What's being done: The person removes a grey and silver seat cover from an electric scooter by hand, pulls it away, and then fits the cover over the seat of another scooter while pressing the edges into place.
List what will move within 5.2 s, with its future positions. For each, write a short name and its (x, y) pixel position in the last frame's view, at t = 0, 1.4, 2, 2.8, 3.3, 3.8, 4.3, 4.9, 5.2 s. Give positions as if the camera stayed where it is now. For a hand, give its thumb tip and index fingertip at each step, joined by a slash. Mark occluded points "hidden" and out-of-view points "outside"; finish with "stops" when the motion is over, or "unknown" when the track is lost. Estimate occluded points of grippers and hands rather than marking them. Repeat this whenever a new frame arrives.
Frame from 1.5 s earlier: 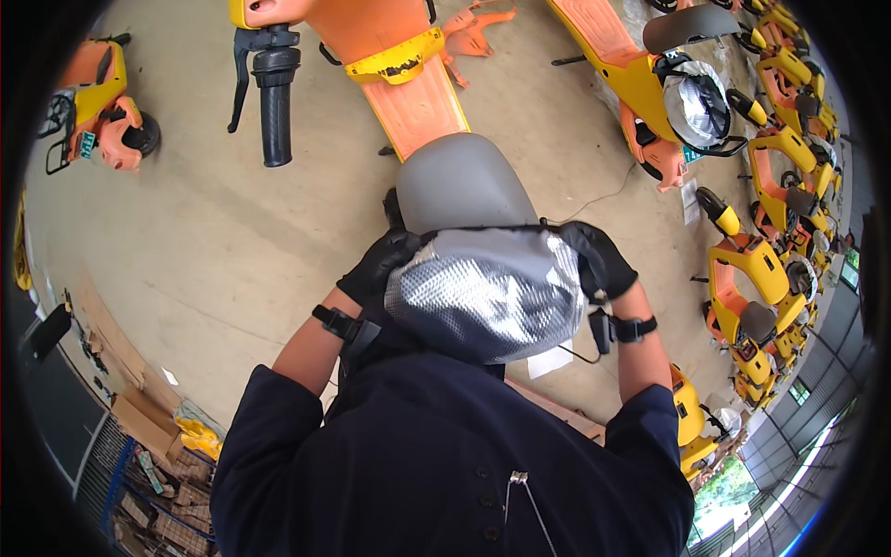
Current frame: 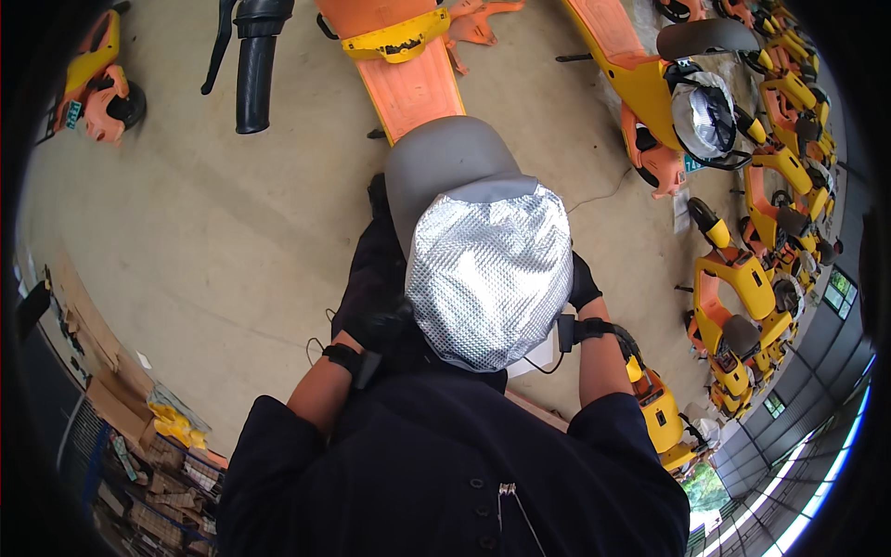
grey and silver seat cover: (487, 276) (438, 72) (417, 68) (412, 73) (460, 61) (456, 54) (411, 65) (400, 71) (401, 82)
grey hinged scooter seat: (459, 188) (438, 96) (422, 96) (419, 97) (451, 106) (442, 100) (422, 105) (410, 104) (419, 104)
left hand: (408, 306)/(408, 307) (279, 145)/(309, 122) (288, 133)/(307, 114) (303, 145)/(283, 130) (453, 115)/(451, 27) (436, 30)/(430, 4) (321, 128)/(298, 97) (332, 150)/(326, 140) (344, 186)/(331, 188)
right hand: (549, 260)/(545, 247) (608, 80)/(578, 68) (557, 25)/(543, 59) (535, 62)/(527, 96) (521, 90)/(519, 99) (502, 91)/(504, 95) (465, 64)/(481, 23) (474, 60)/(487, 25) (473, 54)/(483, 23)

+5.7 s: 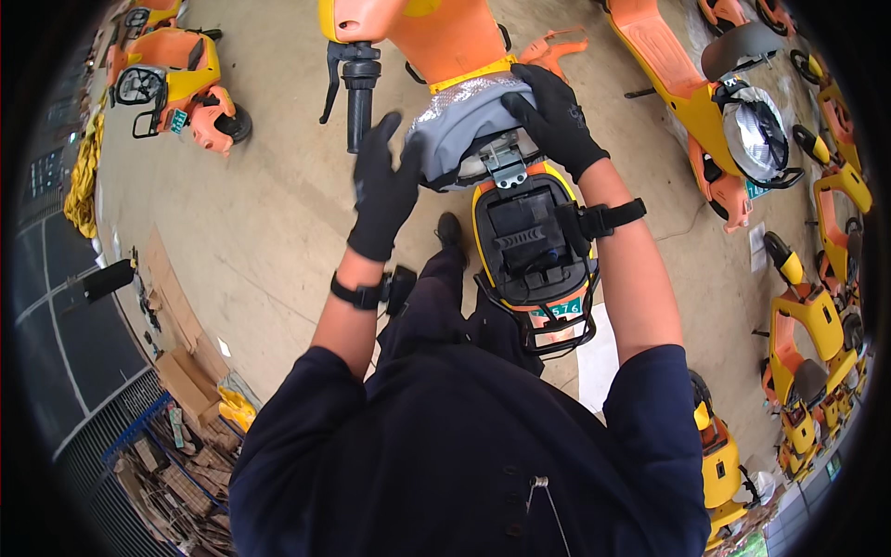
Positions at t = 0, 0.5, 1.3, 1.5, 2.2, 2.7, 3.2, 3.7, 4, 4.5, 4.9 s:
grey and silver seat cover: (469, 118) (469, 106) (481, 91) (490, 95) (499, 89) (497, 90) (494, 86) (493, 88) (489, 88) (486, 86) (479, 87)
grey hinged scooter seat: (477, 136) (474, 131) (483, 124) (487, 126) (498, 132) (498, 133) (497, 130) stops
left hand: (422, 144)/(403, 128) (435, 87)/(432, 86) (471, 133)/(467, 89) (462, 133)/(472, 87) (470, 121)/(488, 74) (464, 122)/(479, 66) (461, 124)/(479, 66) (458, 123)/(479, 67) (455, 124)/(478, 66) stops
right hand: (509, 101)/(518, 72) (510, 91)/(520, 69) (527, 70)/(536, 55) (537, 120)/(559, 84) (559, 138)/(562, 138) (553, 141)/(560, 140) (547, 141)/(546, 127) (564, 137)/(556, 109) (558, 143)/(555, 136) (552, 127)/(551, 118) (548, 124)/(543, 123)

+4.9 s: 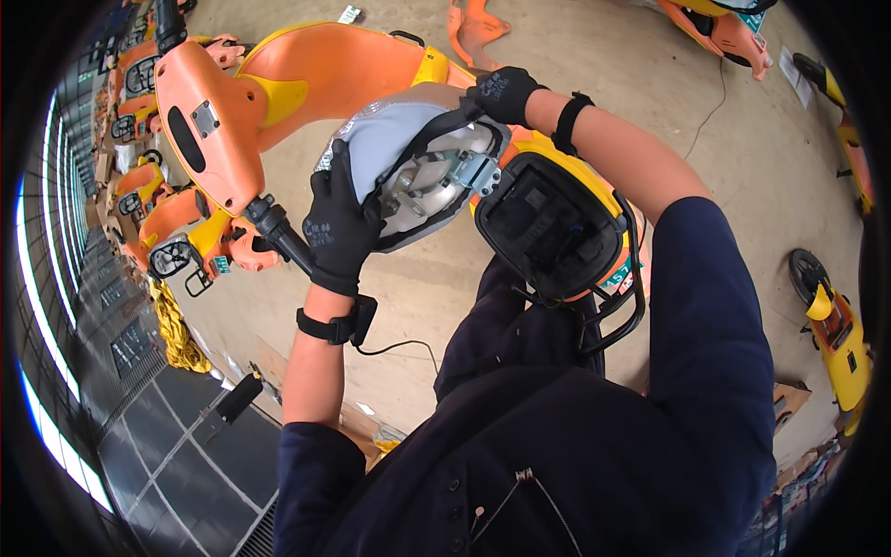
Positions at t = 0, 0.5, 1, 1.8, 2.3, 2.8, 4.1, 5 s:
grey and silver seat cover: (380, 136) (388, 127) (387, 132) (387, 134) (364, 159) (368, 161) (401, 157) (416, 143)
grey hinged scooter seat: (414, 168) (416, 160) (406, 168) (409, 172) (393, 180) (389, 181) (396, 185) (398, 178)
left hand: (367, 197)/(339, 145) (367, 194)/(340, 139) (371, 193)/(346, 139) (379, 184)/(350, 136) (379, 198)/(331, 169) (348, 166)/(339, 144) (402, 197)/(393, 174) (437, 190)/(434, 183)
right hand: (485, 105)/(483, 105) (562, 178)/(567, 174) (492, 120)/(484, 106) (500, 144)/(497, 88) (409, 131)/(358, 124) (395, 157)/(342, 133) (412, 138)/(349, 139) (410, 139)/(351, 135)

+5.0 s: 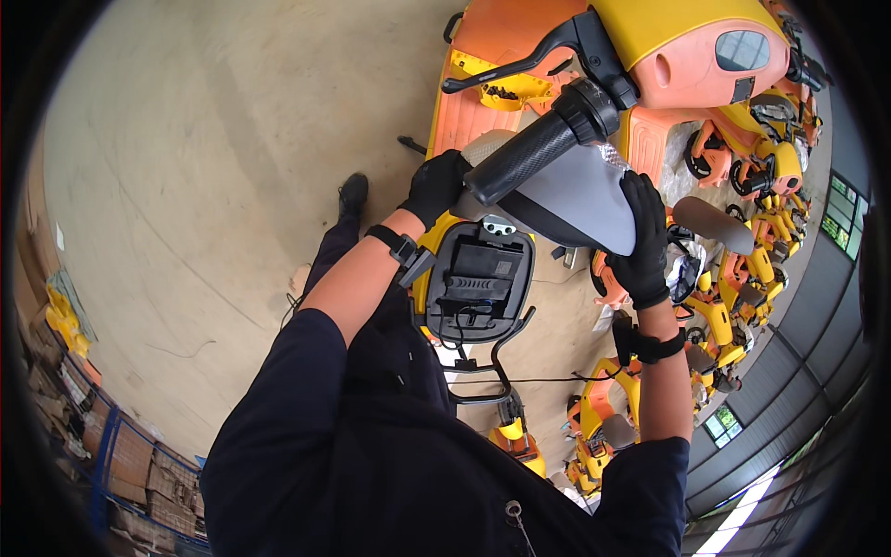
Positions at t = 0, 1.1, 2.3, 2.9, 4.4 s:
grey and silver seat cover: (574, 195) (555, 178) (558, 179) (557, 172) (533, 158)
grey hinged scooter seat: (557, 202) (551, 194) (558, 194) (549, 189) (518, 185)
left hand: (466, 175)/(467, 165) (456, 208)/(475, 170) (440, 217)/(426, 206) (469, 187)/(473, 162) (420, 190)/(432, 192)
right hand: (618, 235)/(628, 184) (612, 228)/(622, 180) (600, 223)/(619, 172) (594, 219)/(610, 175) (567, 208)/(596, 160)

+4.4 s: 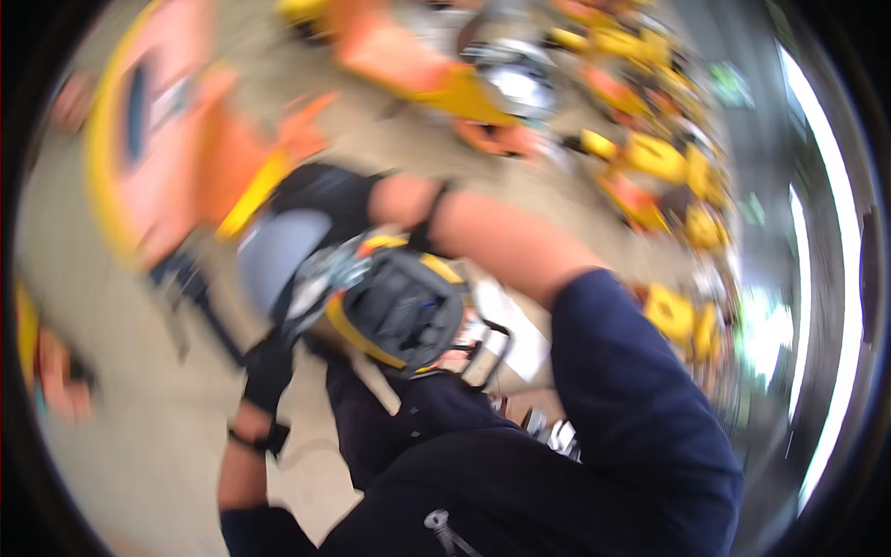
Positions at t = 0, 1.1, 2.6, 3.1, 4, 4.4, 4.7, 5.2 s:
grey and silver seat cover: (278, 255) (287, 264) (338, 260) (325, 252) (316, 230) (311, 229) (307, 222) (291, 230)
grey hinged scooter seat: (297, 276) (307, 287) (340, 276) (328, 267) (319, 245) (320, 243) (317, 237) (328, 268)
left hand: (286, 342)/(293, 332) (238, 269)/(237, 253) (292, 318)/(307, 320) (293, 317)/(293, 315) (299, 301)/(298, 303) (269, 284)/(265, 288) (261, 281)/(259, 285) (306, 291)/(276, 261)
right hand: (314, 254)/(274, 218) (307, 295)/(281, 267) (395, 234)/(384, 185) (378, 187)/(373, 178) (346, 156)/(359, 190) (335, 172)/(371, 192) (345, 201)/(328, 172) (325, 151)/(320, 140)

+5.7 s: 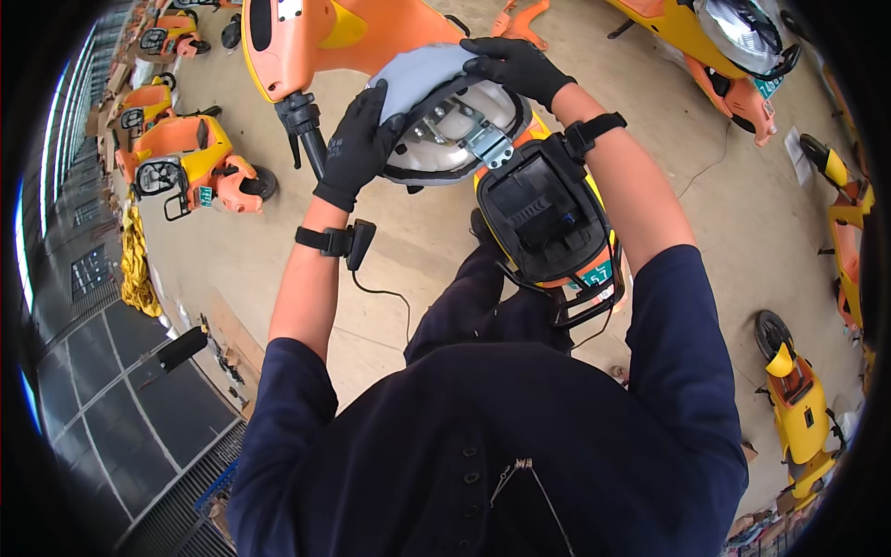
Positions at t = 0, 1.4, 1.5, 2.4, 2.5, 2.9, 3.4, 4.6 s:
grey and silver seat cover: (415, 77) (436, 67) (437, 66) (489, 169) (507, 181) (537, 207) (542, 227) (536, 221)
grey hinged scooter seat: (443, 118) (429, 120) (428, 119) (483, 174) (501, 185) (527, 204) stops
left hand: (396, 117)/(383, 84) (436, 73)/(426, 36) (441, 76)/(434, 41) (579, 215)/(582, 170) (591, 252)/(603, 210) (465, 144)/(464, 137) (504, 169)/(485, 168) (487, 158)/(488, 166)
right hand: (472, 67)/(463, 45) (488, 52)/(475, 56) (490, 53)/(478, 58) (572, 156)/(558, 150) (592, 163)/(577, 173) (622, 189)/(611, 189) (618, 215)/(619, 200) (614, 211)/(619, 177)

